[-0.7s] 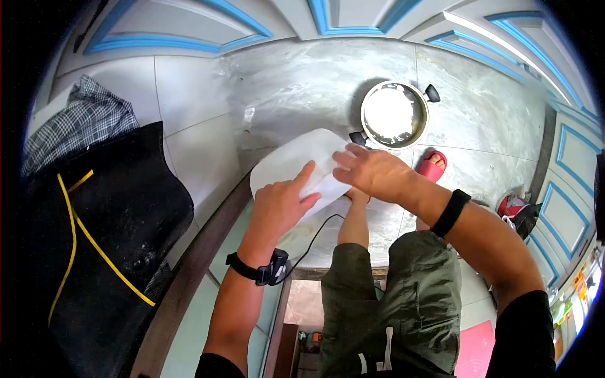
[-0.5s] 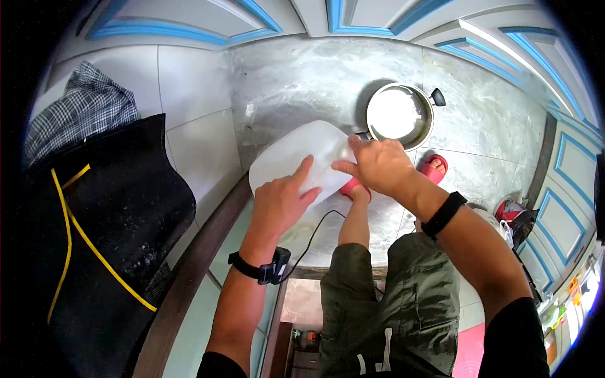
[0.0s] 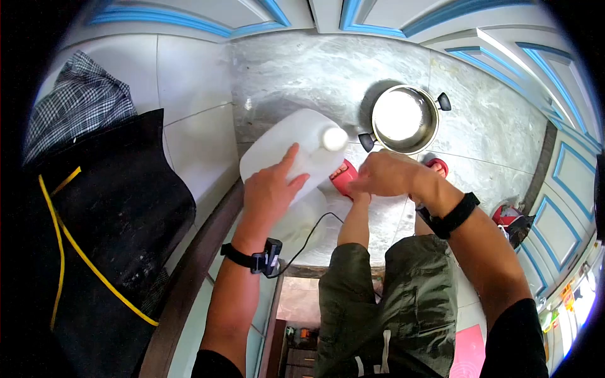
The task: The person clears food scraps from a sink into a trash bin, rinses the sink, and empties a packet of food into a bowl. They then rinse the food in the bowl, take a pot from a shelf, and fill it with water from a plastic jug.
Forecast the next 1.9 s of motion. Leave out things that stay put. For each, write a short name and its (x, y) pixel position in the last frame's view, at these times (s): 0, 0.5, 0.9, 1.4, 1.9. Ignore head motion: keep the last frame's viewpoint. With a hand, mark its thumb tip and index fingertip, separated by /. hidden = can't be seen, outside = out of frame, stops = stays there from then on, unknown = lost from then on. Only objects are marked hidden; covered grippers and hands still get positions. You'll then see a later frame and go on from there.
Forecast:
translucent white plastic jug: (293, 151) (275, 116) (247, 89) (275, 101) (275, 101)
steel pot with black handles: (405, 119) (405, 119) (405, 119) (404, 119) (405, 132)
left hand: (307, 179)/(293, 146) (261, 124)/(240, 115) (221, 95)/(200, 88) (359, 144)/(347, 139) (364, 144)/(357, 140)
right hand: (354, 182)/(367, 174) (428, 172)/(428, 166) (448, 146)/(452, 139) (438, 103)/(443, 97) (444, 119)/(447, 118)

